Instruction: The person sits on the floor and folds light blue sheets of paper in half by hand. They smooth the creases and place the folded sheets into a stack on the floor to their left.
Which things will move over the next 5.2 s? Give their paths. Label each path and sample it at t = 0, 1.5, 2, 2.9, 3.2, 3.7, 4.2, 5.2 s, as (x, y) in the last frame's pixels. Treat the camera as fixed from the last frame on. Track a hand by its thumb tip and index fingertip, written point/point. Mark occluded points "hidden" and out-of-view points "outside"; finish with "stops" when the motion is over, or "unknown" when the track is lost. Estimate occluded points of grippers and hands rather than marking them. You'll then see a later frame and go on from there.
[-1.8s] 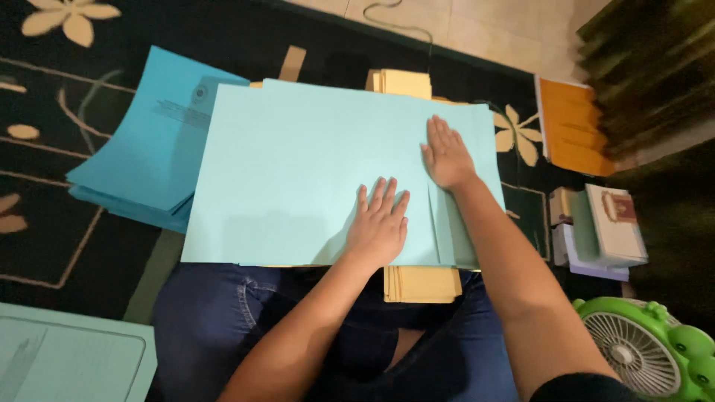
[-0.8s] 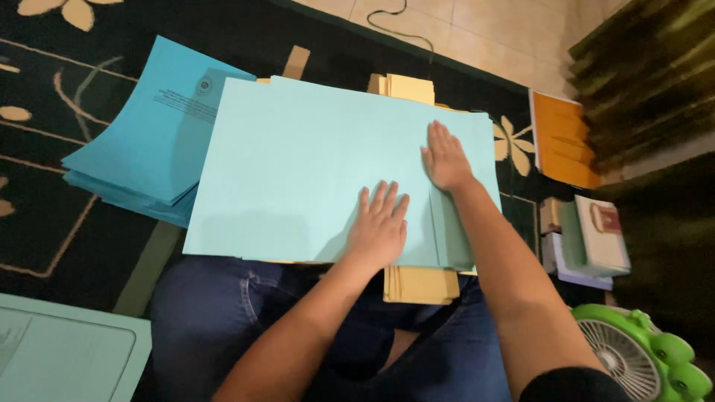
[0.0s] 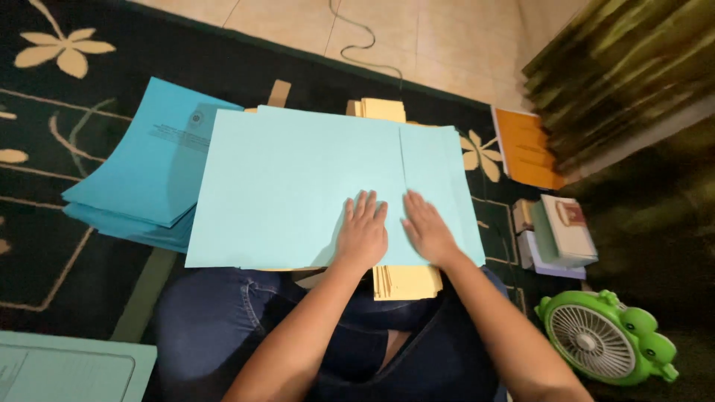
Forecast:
light blue folder sheet: (318, 192) (380, 196) (358, 191) (346, 196) (345, 198) (339, 194) (342, 203) (350, 195)
left hand: (382, 226)/(385, 204) (338, 205)/(351, 203) (304, 205)/(300, 208) (332, 207)/(319, 185) (331, 206)/(318, 186) (295, 237)/(294, 211) (301, 249)/(296, 226) (298, 272)/(304, 234)
right hand: (401, 221)/(402, 196) (416, 235)/(408, 223) (368, 247)/(371, 222) (368, 151)/(379, 133) (370, 167)/(380, 147) (344, 225)/(351, 199) (287, 158)/(289, 136) (382, 210)/(398, 190)

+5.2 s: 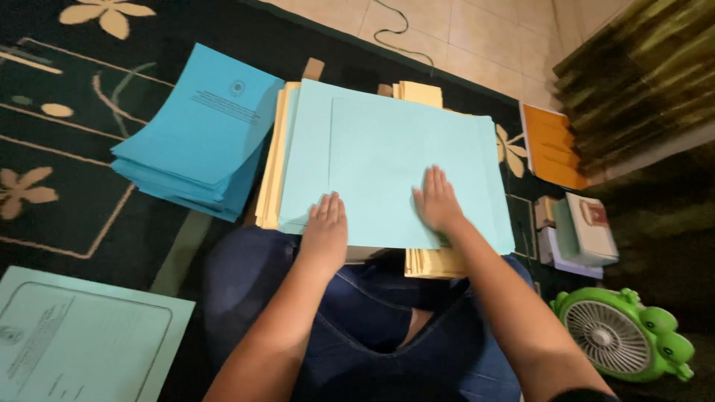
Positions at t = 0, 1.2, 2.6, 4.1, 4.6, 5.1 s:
light blue folder sheet: (385, 170) (383, 172) (398, 181) outside (47, 354) (40, 362)
left hand: (334, 240)/(340, 203) (326, 241)/(335, 205) (354, 221)/(359, 203) outside outside outside
right hand: (414, 188)/(429, 171) (411, 203)/(418, 180) (484, 207)/(468, 195) (76, 287)/(56, 269) (145, 289)/(134, 285) (131, 305)/(125, 296)

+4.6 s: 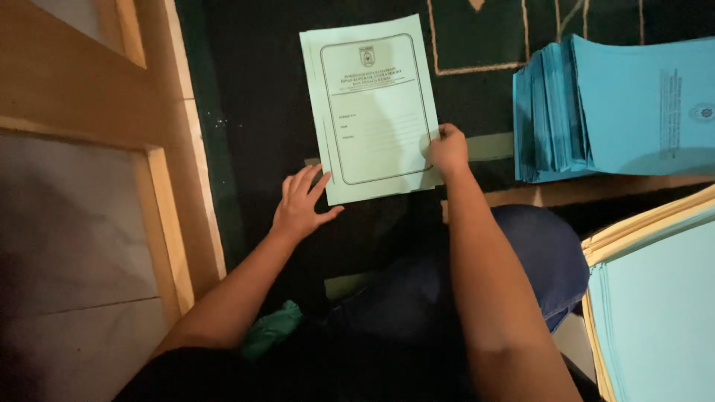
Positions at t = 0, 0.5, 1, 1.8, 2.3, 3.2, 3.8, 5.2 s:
light blue folder sheet: (373, 108) (371, 110) (368, 111) (369, 111) (368, 111) (384, 126) (419, 156) (377, 61)
stack of light blue printed folders: (370, 114) (370, 114) (370, 114) (370, 114) (370, 114) (370, 114) (388, 140) (371, 65)
left hand: (342, 205)/(330, 173) (341, 204)/(332, 178) (342, 204)/(332, 180) (341, 203)/(335, 177) (342, 204)/(331, 173) (336, 203)/(333, 176) (513, 219)/(530, 211) (323, 111)/(315, 91)
right hand: (435, 143)/(433, 130) (431, 148)/(431, 135) (425, 149)/(429, 136) (429, 151)/(431, 147) (428, 152)/(426, 144) (598, 253)/(603, 228) outside (433, 105)/(437, 90)

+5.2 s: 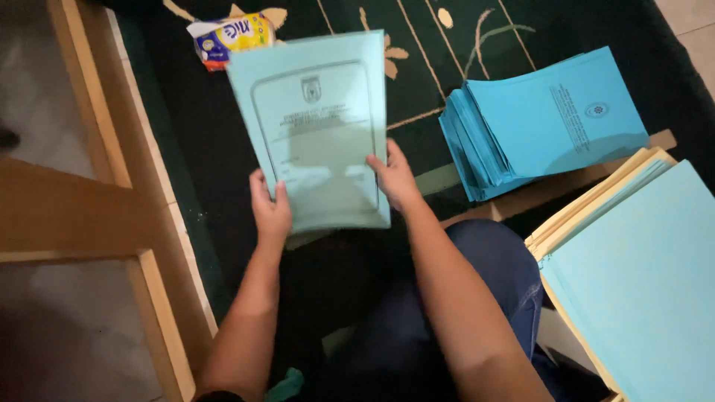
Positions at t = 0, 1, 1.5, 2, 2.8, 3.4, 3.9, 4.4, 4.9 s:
light blue folder sheet: (318, 134) (328, 157) (310, 174) (309, 173) (309, 171) (309, 171) (345, 172) (528, 296) (528, 296)
light blue folder sheet: (648, 285) (648, 285) (648, 285) (648, 285) (648, 285) (648, 285) (648, 285) (648, 285) (626, 288)
stack of light blue printed folders: (318, 137) (328, 160) (310, 176) (309, 175) (309, 173) (310, 173) (343, 173) (528, 296) (528, 296)
left hand: (279, 183)/(270, 170) (290, 191)/(283, 182) (289, 196)/(276, 192) (282, 222)/(263, 211) (281, 222)/(276, 212) (285, 221)/(279, 211) (326, 217)/(307, 186) outside outside
right hand: (369, 156)/(369, 144) (366, 172)/(374, 151) (367, 205)/(368, 196) (371, 201)/(373, 191) (364, 195)/(368, 182) (366, 198)/(368, 183) (415, 184)/(420, 159) outside outside

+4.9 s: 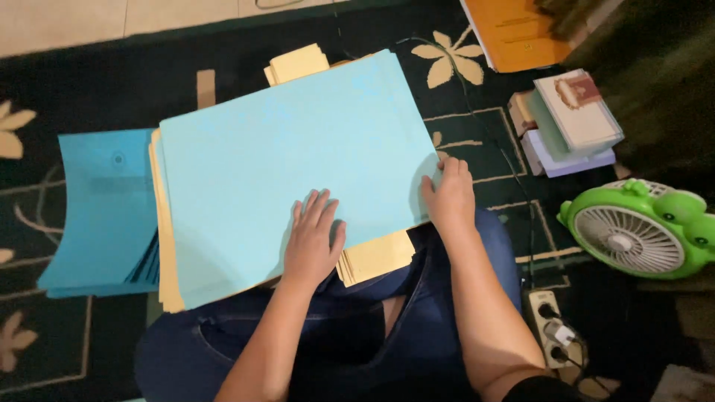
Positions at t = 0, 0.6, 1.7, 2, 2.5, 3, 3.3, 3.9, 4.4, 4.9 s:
light blue folder sheet: (296, 173) (289, 177) (284, 182) (282, 182) (289, 179) (281, 178) (278, 180) (256, 181) (215, 185) (232, 180)
left hand: (344, 224)/(339, 203) (338, 226)/(336, 208) (330, 225)/(333, 212) (280, 217)/(285, 203) (172, 239)/(168, 233) (198, 234)/(195, 224) (263, 229)/(265, 215) (285, 232)/(290, 219) (353, 250)/(357, 218) (364, 253)/(370, 234)
right hand: (429, 182)/(442, 170) (423, 185)/(434, 171) (424, 179)/(430, 160) (426, 180)/(434, 159) (412, 164)/(426, 140) (407, 152)/(420, 131) (409, 150)/(420, 138) (381, 185)/(385, 182) (364, 213)/(356, 183) (348, 153)/(355, 126)

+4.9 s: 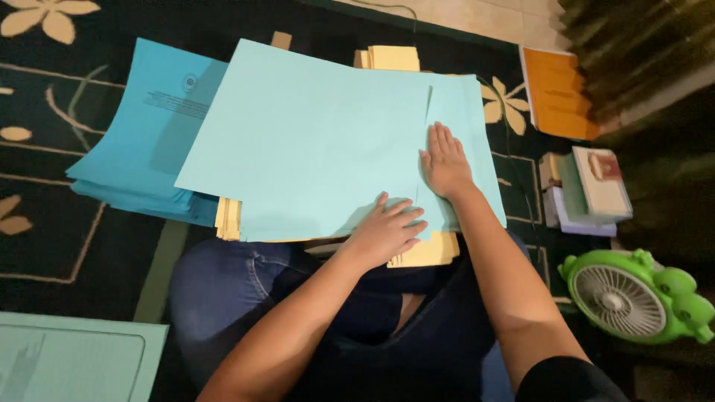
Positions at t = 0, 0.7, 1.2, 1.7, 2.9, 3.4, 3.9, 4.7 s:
light blue folder sheet: (326, 136) (329, 137) (325, 139) (324, 137) (329, 135) (396, 146) (344, 133) (352, 151)
left hand: (418, 241)/(426, 226) (404, 241)/(423, 225) (390, 208)/(394, 184) (394, 211)/(394, 185) (412, 217)/(423, 205) (345, 169)/(354, 166) (315, 144)/(342, 155) (290, 176)/(280, 139)
right hand: (421, 151)/(431, 130) (427, 108)/(437, 90) (419, 185)/(428, 160) (420, 139)/(431, 119) (422, 179)/(426, 173) (531, 151)/(513, 145) (325, 167)/(335, 133) (393, 192)/(396, 169)

